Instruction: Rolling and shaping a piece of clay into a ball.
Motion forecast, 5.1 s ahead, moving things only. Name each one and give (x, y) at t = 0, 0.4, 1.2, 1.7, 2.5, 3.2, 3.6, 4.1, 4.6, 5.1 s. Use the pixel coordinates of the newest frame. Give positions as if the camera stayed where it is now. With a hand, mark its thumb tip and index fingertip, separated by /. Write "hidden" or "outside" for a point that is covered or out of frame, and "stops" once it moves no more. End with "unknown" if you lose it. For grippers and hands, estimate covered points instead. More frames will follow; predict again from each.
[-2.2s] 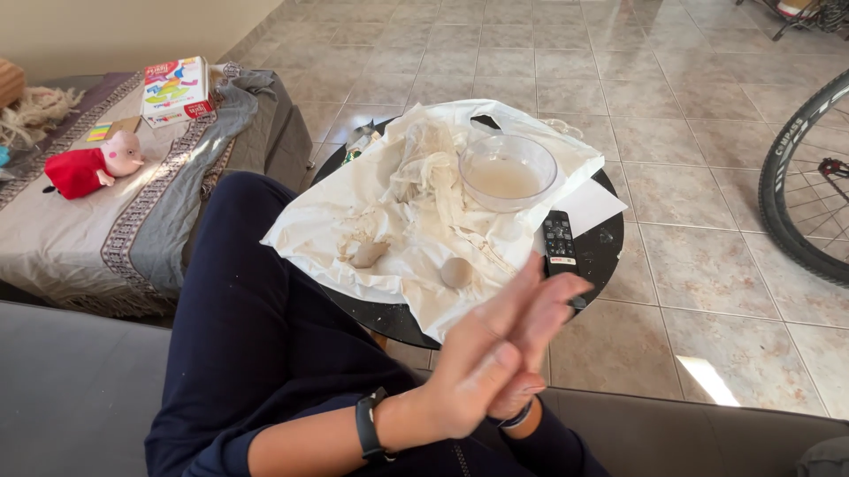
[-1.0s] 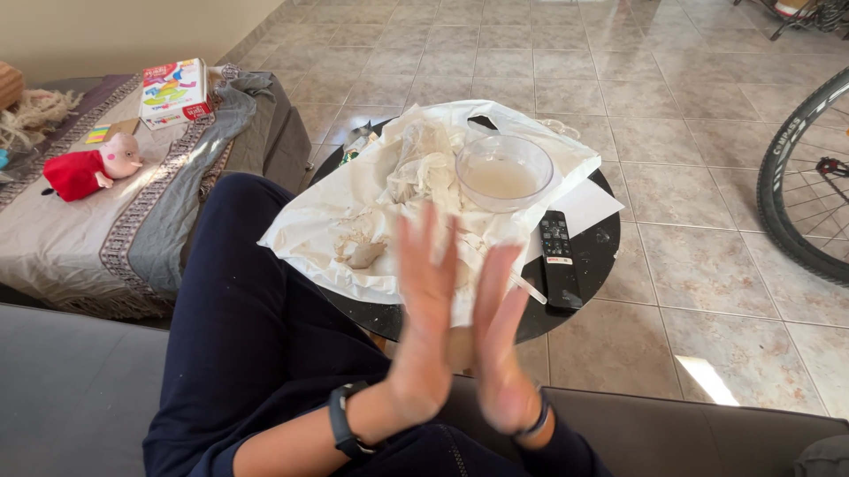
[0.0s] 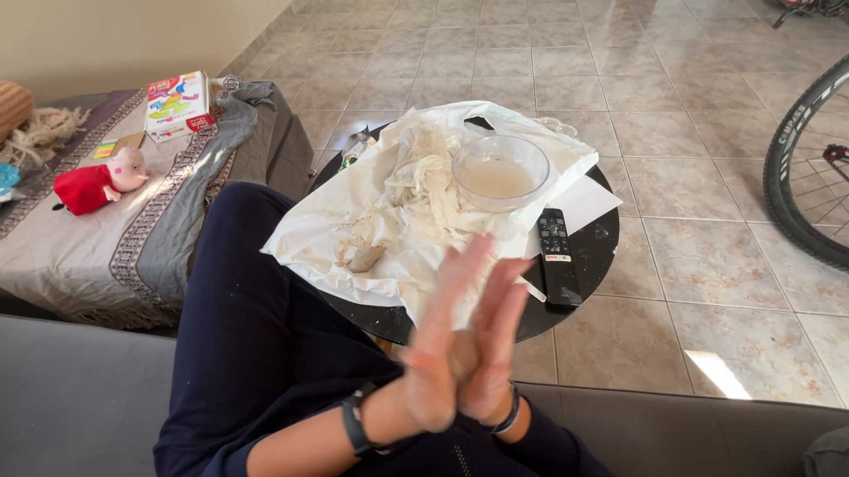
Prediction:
smooth clay ball: (463, 354) (479, 354) (538, 340) (470, 316) (434, 311) (489, 304) (500, 296) (502, 299) (511, 320) hidden
left hand: (433, 355)/(486, 267) (449, 307)/(492, 265) (416, 260)/(485, 261) (440, 283)/(484, 276) (428, 264)/(451, 224) (467, 289)/(512, 271) (486, 309)/(504, 255) (488, 316)/(499, 255) (506, 349)/(526, 282) (490, 336)/(520, 312)
right hand: (515, 367)/(535, 281) (523, 416)/(554, 320) (570, 333)/(522, 334) (489, 309)/(436, 290) (434, 326)/(439, 280) (483, 333)/(491, 257) (499, 313)/(514, 279) (498, 318)/(513, 279) (526, 320)/(556, 239) (532, 313)/(489, 262)

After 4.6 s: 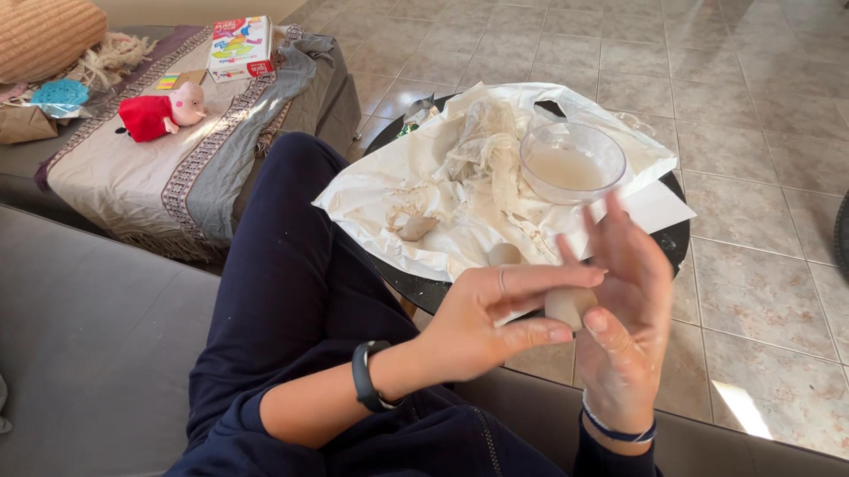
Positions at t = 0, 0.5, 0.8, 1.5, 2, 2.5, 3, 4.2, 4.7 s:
smooth clay ball: (570, 307) hidden hidden hidden hidden hidden hidden hidden (554, 292)
left hand: (562, 335)/(592, 272) (545, 320)/(586, 300) (548, 314)/(593, 306) (540, 331)/(584, 328) (541, 332)/(582, 326) (542, 329)/(583, 323) (546, 330)/(583, 323) (539, 313)/(567, 301) (563, 325)/(571, 274)
right hand: (590, 309)/(632, 232) (589, 305)/(546, 249) (593, 299)/(557, 256) (589, 325)/(558, 271) (584, 322)/(554, 269) (582, 320)/(555, 269) (583, 321)/(556, 268) (575, 303)/(541, 260) (581, 283)/(554, 261)

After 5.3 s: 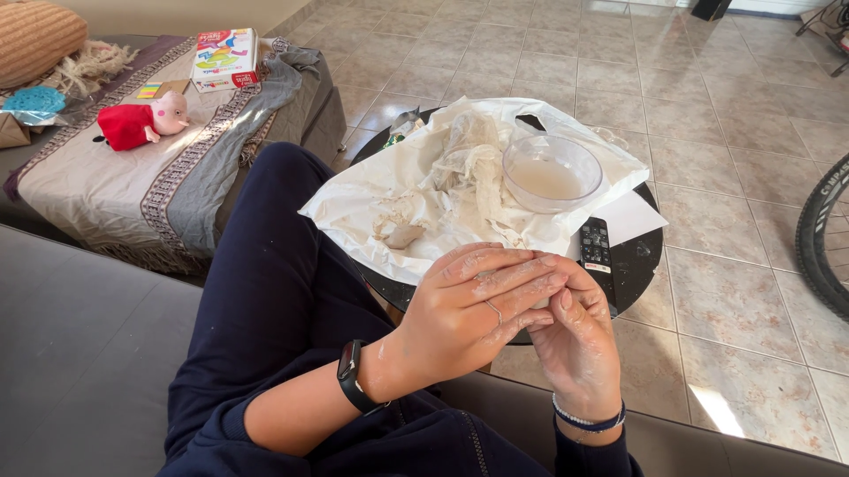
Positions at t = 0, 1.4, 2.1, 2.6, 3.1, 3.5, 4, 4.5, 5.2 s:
smooth clay ball: hidden (564, 284) (536, 328) (515, 361) (491, 348) (521, 351) (496, 342) hidden hidden
left hand: (542, 317)/(553, 279) (505, 260)/(515, 226) (503, 253)/(538, 244) (489, 273)/(536, 252) (419, 244)/(503, 208) (517, 301)/(571, 260) (471, 273)/(539, 224) (503, 320)/(539, 221) (486, 278)/(506, 208)
right hand: (568, 291)/(545, 259) (592, 257)/(545, 247) (621, 272)/(601, 333) (537, 336)/(550, 250) (522, 419)/(520, 310) (557, 338)/(610, 257) (578, 404)/(557, 267) (569, 378)/(559, 256) (513, 311)/(516, 269)

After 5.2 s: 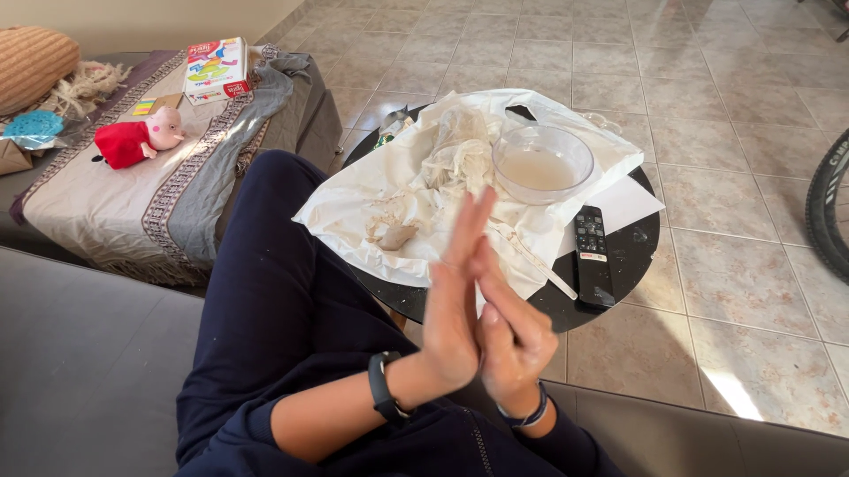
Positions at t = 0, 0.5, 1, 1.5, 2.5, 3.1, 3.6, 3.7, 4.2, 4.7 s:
smooth clay ball: hidden hidden (543, 266) (529, 276) (523, 274) (532, 283) (506, 269) (496, 271) (453, 243) (449, 235)
left hand: (468, 278)/(486, 205) (494, 275)/(526, 251) (532, 297)/(553, 255) (521, 298)/(531, 268) (529, 302)/(524, 246) (538, 310)/(542, 258) (506, 291)/(511, 251) (498, 288)/(505, 251) (453, 260)/(465, 216) (465, 257)/(447, 185)
right hand: (503, 308)/(505, 265) (610, 249)/(605, 225) (613, 245)/(541, 211) (553, 269)/(527, 231) (555, 279)/(531, 246) (566, 263)/(556, 241) (532, 269)/(547, 206) (526, 270)/(537, 205) (558, 262)/(551, 243) (478, 268)/(471, 235)

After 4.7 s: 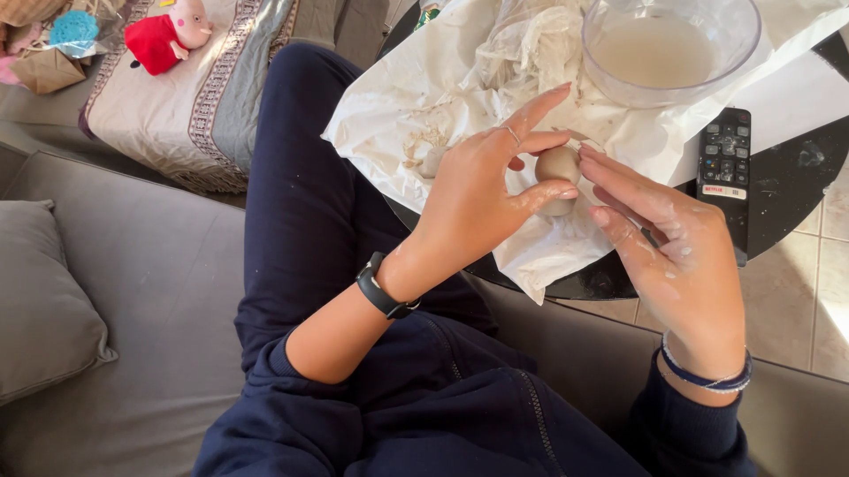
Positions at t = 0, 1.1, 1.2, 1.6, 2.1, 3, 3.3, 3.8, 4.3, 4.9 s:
irregular lump of clay: (461, 179) (461, 179) (461, 179) (461, 179) hidden hidden (669, 261) hidden hidden hidden
left hand: (578, 197)/(561, 90) (568, 214)/(580, 147) (571, 215)/(583, 150) (578, 223)/(581, 98) (479, 173)/(474, 91) (599, 233)/(641, 185) (628, 305)/(693, 155) (569, 346)/(618, 125) (660, 334)/(703, 235) (718, 182)/(612, 201)
right hand: (595, 212)/(589, 164) (629, 208)/(595, 168) (633, 201)/(603, 155) (596, 211)/(587, 165) (596, 207)/(608, 150) (806, 196)/(686, 124) (708, 194)/(654, 194) outside outside/(731, 160) outside/(690, 197)

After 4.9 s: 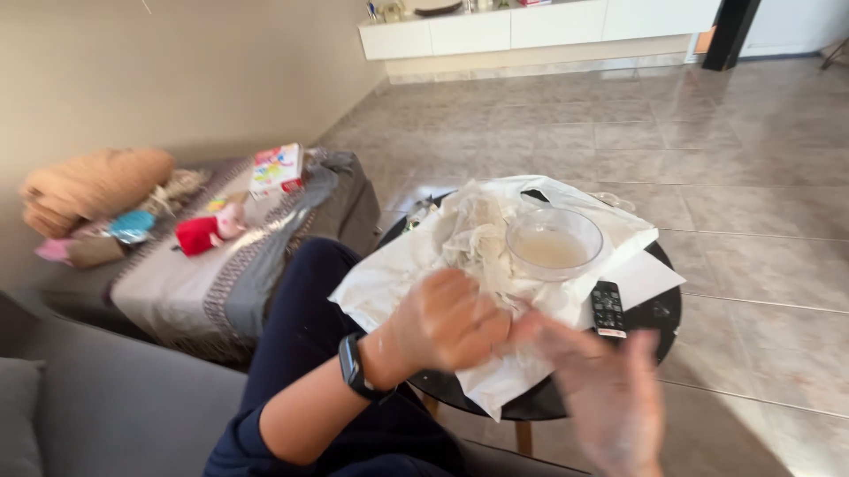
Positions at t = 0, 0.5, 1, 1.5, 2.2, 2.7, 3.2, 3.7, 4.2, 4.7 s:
irregular lump of clay: hidden hidden (552, 228) (555, 235) (530, 222) (527, 233) (534, 238) (532, 224) hidden hidden
left hand: (529, 314)/(482, 325) (549, 212)/(548, 186) (550, 235)/(559, 214) (552, 241)/(564, 229) (548, 226)/(566, 218) (538, 246)/(549, 230) (536, 249)/(553, 235) (526, 226)/(548, 215) (511, 233)/(550, 224) (506, 242)/(546, 231)
right hand: (651, 332)/(544, 329) (777, 361)/(674, 347) (740, 353)/(662, 371) (744, 357)/(672, 383) (738, 347)/(676, 379) (719, 337)/(663, 371) (725, 333)/(668, 365) stops

